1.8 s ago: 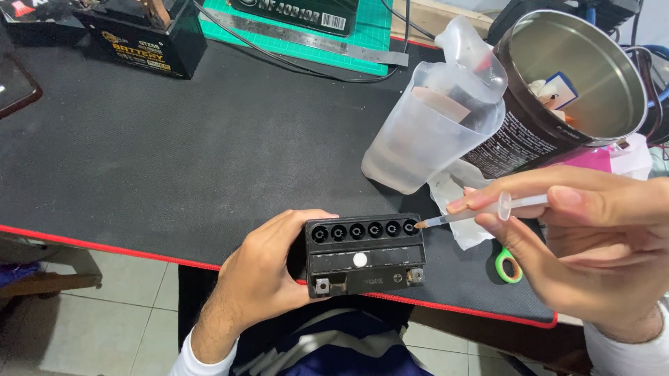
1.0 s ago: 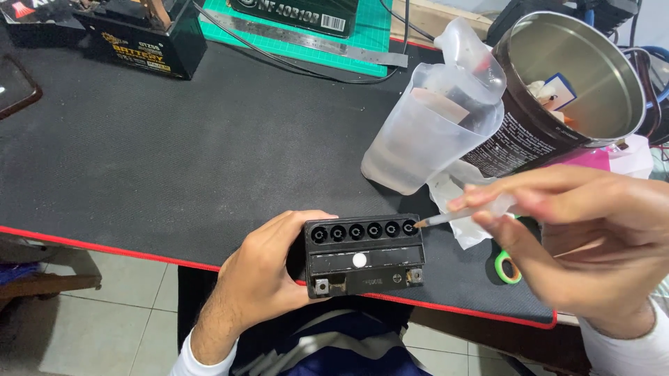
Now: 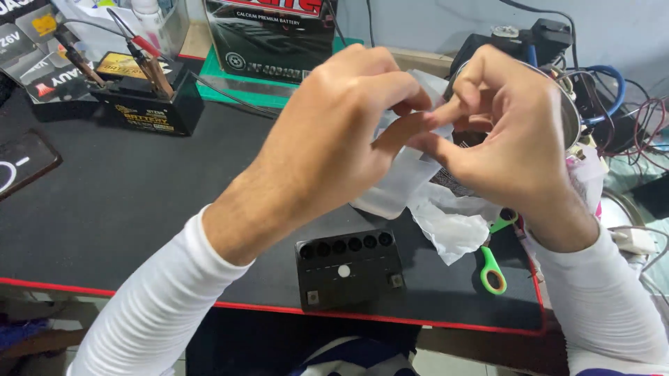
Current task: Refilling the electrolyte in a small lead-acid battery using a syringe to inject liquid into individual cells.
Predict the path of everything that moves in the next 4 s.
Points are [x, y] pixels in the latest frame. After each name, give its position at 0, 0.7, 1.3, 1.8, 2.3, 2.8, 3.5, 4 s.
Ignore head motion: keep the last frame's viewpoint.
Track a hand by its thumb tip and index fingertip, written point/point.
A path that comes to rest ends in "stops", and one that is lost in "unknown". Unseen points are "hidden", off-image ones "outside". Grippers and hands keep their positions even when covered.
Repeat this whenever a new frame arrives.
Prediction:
clear plastic syringe: [426, 127] [404, 134] hidden hidden hidden [418, 139] [421, 139] [415, 141]
left hand: [430, 120]/[411, 118] [400, 108]/[413, 91] [404, 97]/[412, 96] [396, 110]/[407, 107] [426, 87]/[414, 97] [442, 97]/[435, 107] [453, 78]/[450, 97] [442, 84]/[444, 99]
right hand: [413, 135]/[474, 116] [394, 145]/[470, 115] [396, 145]/[420, 116] [400, 144]/[432, 115] [398, 145]/[434, 112] [411, 150]/[441, 118] [416, 147]/[427, 118] [417, 146]/[422, 120]

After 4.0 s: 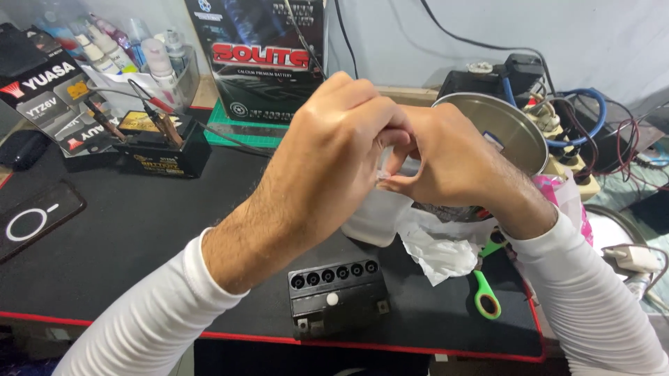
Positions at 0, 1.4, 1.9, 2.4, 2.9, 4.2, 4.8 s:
clear plastic syringe: [382, 174] [434, 114] [460, 118] [332, 220] [325, 228] [319, 242] [309, 250]
left hand: [393, 128]/[395, 140] [295, 210]/[294, 179] [330, 350]/[307, 274] [320, 342]/[300, 272] stops
right hand: [389, 178]/[389, 155] [417, 131]/[462, 56] [464, 110]/[466, 110] [320, 238]/[328, 235] [319, 242]/[330, 213] [325, 248]/[336, 210] [318, 256]/[320, 232]

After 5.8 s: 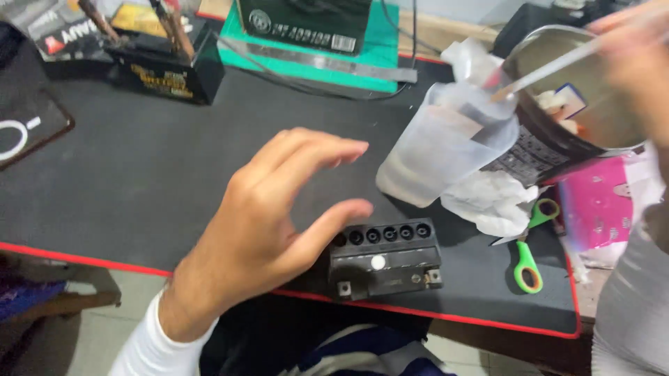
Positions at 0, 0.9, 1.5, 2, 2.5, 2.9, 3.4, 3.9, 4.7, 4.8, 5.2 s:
clear plastic syringe: [554, 67] [468, 110] [482, 100] [487, 103] [498, 107] [499, 110] [489, 118] [503, 97] [511, 88] stops
left hand: [368, 206]/[362, 150] [481, 85]/[472, 87] [533, 35]/[516, 46] [523, 45]/[519, 52] [529, 49]/[522, 60] [547, 44]/[540, 58] [491, 76]/[554, 45] [470, 81]/[552, 32] [533, 25]/[573, 8] [541, 34]/[564, 24] [580, 29]/[563, 25]
right hand: [575, 46]/[568, 49] [464, 120]/[563, 93] [462, 119]/[515, 109] [479, 117]/[516, 91] [498, 117]/[550, 82] [485, 120]/[547, 87] [473, 133]/[505, 72] [503, 103]/[489, 90] [482, 110]/[489, 95] [476, 112]/[487, 98] [476, 118]/[479, 119]

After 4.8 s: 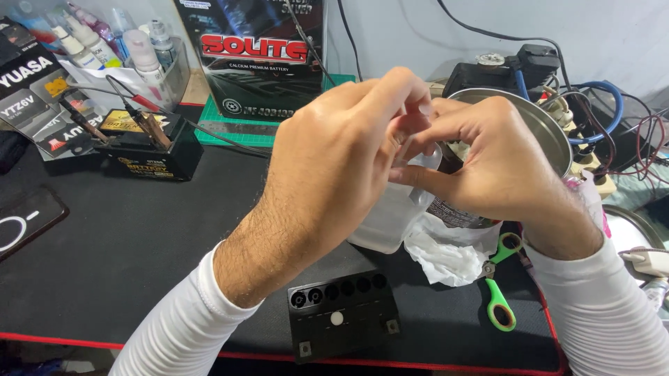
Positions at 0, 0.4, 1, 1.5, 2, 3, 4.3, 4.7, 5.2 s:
clear plastic syringe: [399, 159] [397, 158] [394, 158] [391, 157] [398, 160] [430, 116] [449, 140] [348, 229] [330, 248]
left hand: [404, 121]/[409, 117] [429, 117]/[411, 117] [416, 115]/[414, 127] [405, 114]/[397, 122] [410, 101]/[405, 106] [340, 190]/[350, 153] [228, 283]/[266, 224] [324, 371]/[296, 292] [324, 372]/[295, 293]
right hand: [385, 177]/[392, 164] [395, 178]/[395, 179] [402, 177]/[402, 179] [440, 147]/[429, 95] [396, 185]/[397, 113] [401, 132]/[451, 42] [447, 122]/[448, 120] [345, 239]/[379, 182] [322, 248]/[359, 162]

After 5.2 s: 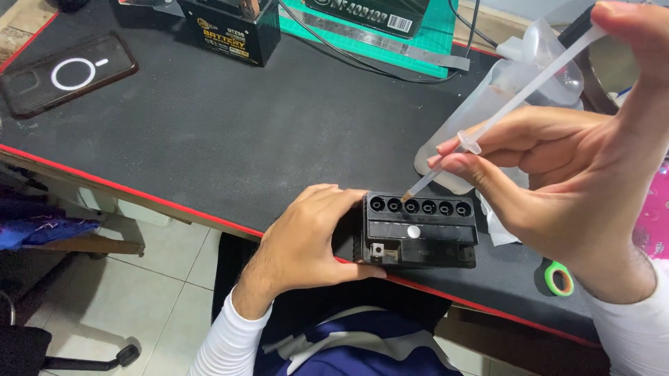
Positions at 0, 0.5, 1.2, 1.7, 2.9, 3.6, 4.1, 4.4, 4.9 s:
clear plastic syringe: [473, 140] [464, 146] [461, 153] [450, 165] [624, 60] [549, 79] [545, 93] [567, 81] [580, 67]
left hand: [383, 278]/[370, 199] [384, 278]/[370, 197] [384, 277]/[369, 197] [384, 278]/[370, 197] [470, 144]/[474, 82] [579, 70]/[562, 60] [587, 31]/[607, 29] [655, 28]/[630, 26] [602, 49]/[603, 51]
right hand: [445, 145]/[598, 16] [442, 152]/[552, 60] [448, 171]/[530, 115] [447, 179]/[508, 156] outside/[664, 37] [515, 94]/[629, 69] [506, 104]/[554, 86] [524, 91]/[606, 78] [524, 103]/[563, 55]

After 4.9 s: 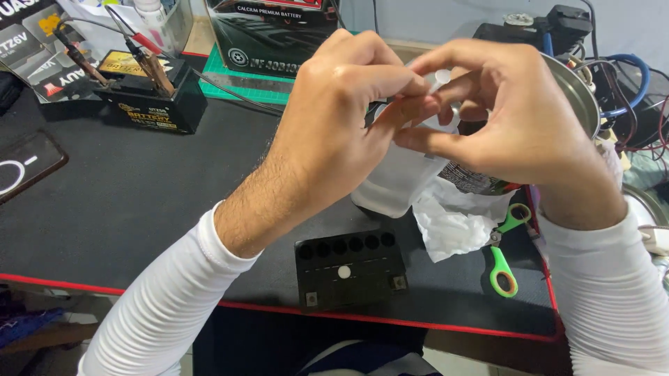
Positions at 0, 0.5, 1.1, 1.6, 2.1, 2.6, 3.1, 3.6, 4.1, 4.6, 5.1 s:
clear plastic syringe: [420, 110] [427, 99] [431, 106] [433, 96] [433, 103] [429, 113] [439, 105] [458, 108] [459, 109] [450, 112] [460, 98]
left hand: [426, 97]/[428, 98] [437, 79]/[436, 88] [450, 101]/[430, 96] [442, 76]/[443, 87] [442, 86]/[442, 99] [426, 100]/[420, 108] [426, 101]/[442, 99] [455, 80]/[463, 95] [431, 97]/[468, 93] [460, 84]/[455, 104] [465, 78]/[458, 84]
right hand: [393, 143]/[409, 100] [399, 131]/[415, 123] [407, 131]/[418, 119] [397, 133]/[412, 120] [403, 133]/[419, 130] [402, 136]/[410, 127] [406, 141]/[419, 100] [431, 137]/[466, 126] [436, 134]/[493, 124] [412, 131]/[464, 135] [415, 136]/[429, 125]

